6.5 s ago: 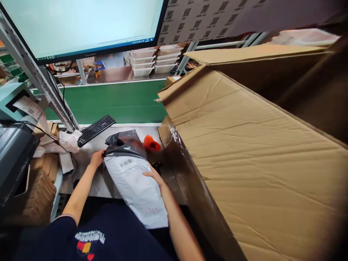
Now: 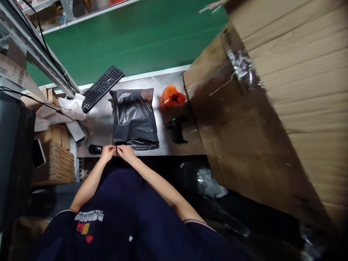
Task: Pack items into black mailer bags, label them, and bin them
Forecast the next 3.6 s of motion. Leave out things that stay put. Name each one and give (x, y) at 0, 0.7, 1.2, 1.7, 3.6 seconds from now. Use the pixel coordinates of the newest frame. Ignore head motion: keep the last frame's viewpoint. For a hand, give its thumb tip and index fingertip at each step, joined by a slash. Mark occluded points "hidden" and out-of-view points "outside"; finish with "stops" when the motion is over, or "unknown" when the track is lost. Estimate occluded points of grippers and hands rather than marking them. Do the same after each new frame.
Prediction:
left hand: (116, 150)/(116, 149) (114, 155)/(112, 151) (112, 154)/(110, 150) (108, 152)/(111, 145) (111, 138)/(111, 139)

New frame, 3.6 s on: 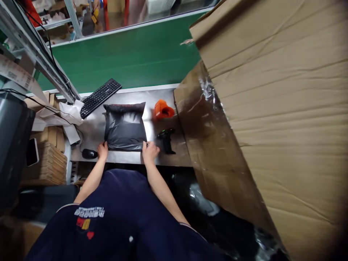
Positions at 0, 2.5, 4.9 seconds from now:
left hand: (105, 143)/(105, 144) (33, 65)/(34, 65) (148, 126)/(151, 124)
right hand: (145, 142)/(146, 143) (157, 149)/(164, 141) unknown

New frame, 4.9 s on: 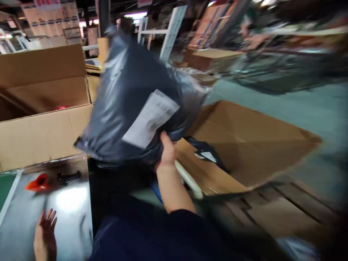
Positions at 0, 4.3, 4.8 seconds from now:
left hand: (42, 221)/(46, 212) outside outside

